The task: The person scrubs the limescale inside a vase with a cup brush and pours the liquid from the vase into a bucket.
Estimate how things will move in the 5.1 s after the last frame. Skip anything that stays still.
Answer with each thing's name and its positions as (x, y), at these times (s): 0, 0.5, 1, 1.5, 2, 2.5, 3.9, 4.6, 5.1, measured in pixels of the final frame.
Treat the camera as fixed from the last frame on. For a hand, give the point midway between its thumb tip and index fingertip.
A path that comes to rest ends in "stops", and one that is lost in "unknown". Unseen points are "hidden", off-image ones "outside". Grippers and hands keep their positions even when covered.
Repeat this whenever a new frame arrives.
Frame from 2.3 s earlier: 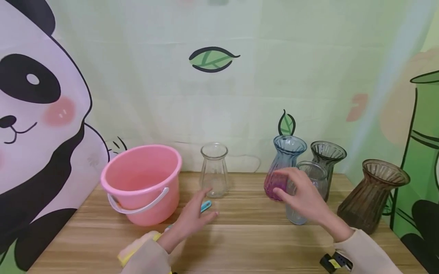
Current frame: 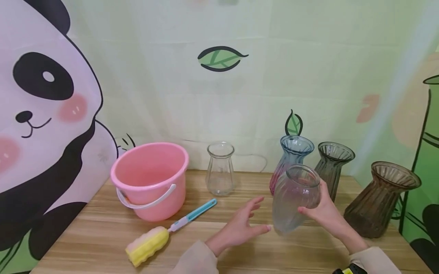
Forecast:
clear ribbed oval glass vase: (296, 199) (268, 214) (244, 217) (238, 217) stops
yellow sponge cup brush with blue handle: (173, 228) (173, 228) (173, 228) (173, 228) (173, 228) (179, 227) (180, 210) (177, 195) (160, 166)
left hand: (261, 204) (250, 201) (229, 204) (224, 205) (220, 208) (210, 199) (217, 173) (154, 152) (100, 153)
right hand: (296, 186) (267, 199) (244, 201) (240, 203) (241, 202) (244, 210) (236, 218) stops

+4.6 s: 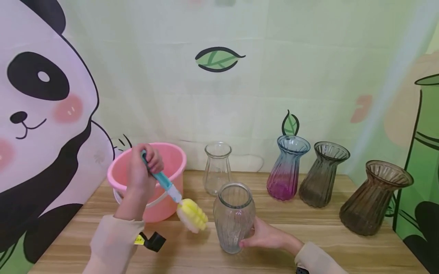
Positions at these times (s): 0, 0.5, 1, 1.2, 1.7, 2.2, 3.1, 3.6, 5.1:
yellow sponge cup brush with blue handle: (175, 195) (158, 167) (188, 173) (193, 170) (201, 165) (210, 166) (227, 202) (229, 207) (234, 210)
left hand: (152, 152) (97, 153) (129, 144) (138, 134) (157, 122) (172, 120) (224, 160) (227, 166) (236, 169)

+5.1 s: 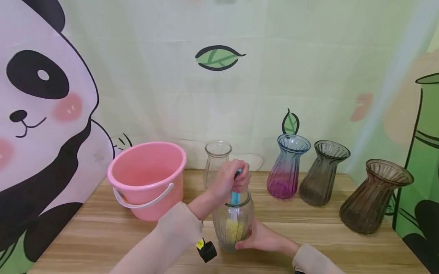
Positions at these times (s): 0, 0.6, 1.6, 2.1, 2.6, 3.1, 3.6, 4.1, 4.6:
yellow sponge cup brush with blue handle: (235, 209) (234, 206) (235, 197) (233, 207) (232, 206) (235, 192) (236, 200) (235, 208) (234, 208)
left hand: (237, 168) (234, 165) (232, 152) (233, 165) (229, 165) (231, 141) (232, 156) (235, 169) (233, 169)

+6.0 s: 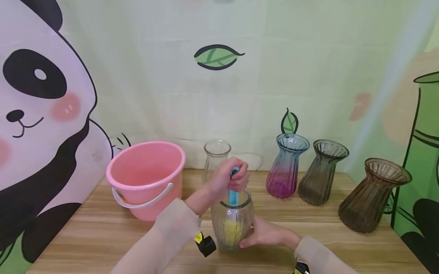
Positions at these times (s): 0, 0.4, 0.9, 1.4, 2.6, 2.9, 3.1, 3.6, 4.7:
yellow sponge cup brush with blue handle: (233, 207) (233, 207) (236, 193) (238, 198) (239, 197) (240, 191) (241, 199) (239, 208) (226, 167)
left hand: (234, 168) (233, 169) (233, 144) (235, 153) (237, 151) (240, 144) (241, 155) (242, 170) (204, 115)

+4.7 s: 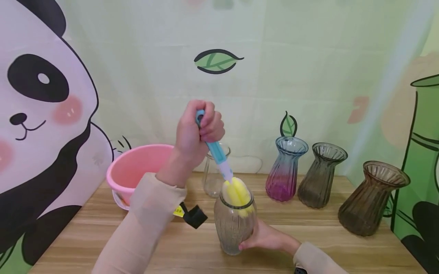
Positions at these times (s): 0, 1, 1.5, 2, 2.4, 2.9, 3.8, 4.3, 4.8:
clear ribbed oval glass vase: (235, 220) (235, 219) (235, 219) (235, 219) (234, 219) (234, 219) (231, 216) (225, 192) (219, 163)
yellow sponge cup brush with blue handle: (225, 169) (151, 177) (167, 211) (176, 218) (169, 229) (165, 235) (165, 236) (168, 234) (168, 234)
left hand: (203, 118) (91, 141) (191, 165) (215, 181) (213, 197) (212, 206) (209, 200) (167, 189) (109, 170)
right hand: (232, 224) (231, 223) (232, 222) (232, 223) (232, 223) (232, 224) (231, 219) (229, 195) (227, 168)

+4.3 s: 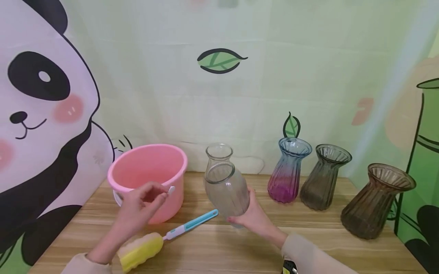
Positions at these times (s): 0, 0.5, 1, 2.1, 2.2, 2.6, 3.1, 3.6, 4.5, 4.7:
clear ribbed oval glass vase: (227, 193) (222, 164) (212, 147) (202, 142) (202, 143) (201, 148) (199, 155) (214, 183) (245, 193) (247, 192)
left hand: (169, 190) (110, 170) (117, 171) (119, 171) (118, 171) (113, 167) (182, 169) (205, 183) (233, 189) (234, 188)
right hand: (231, 196) (230, 169) (219, 147) (205, 139) (206, 140) (210, 149) (208, 164) (218, 186) (242, 194) (243, 192)

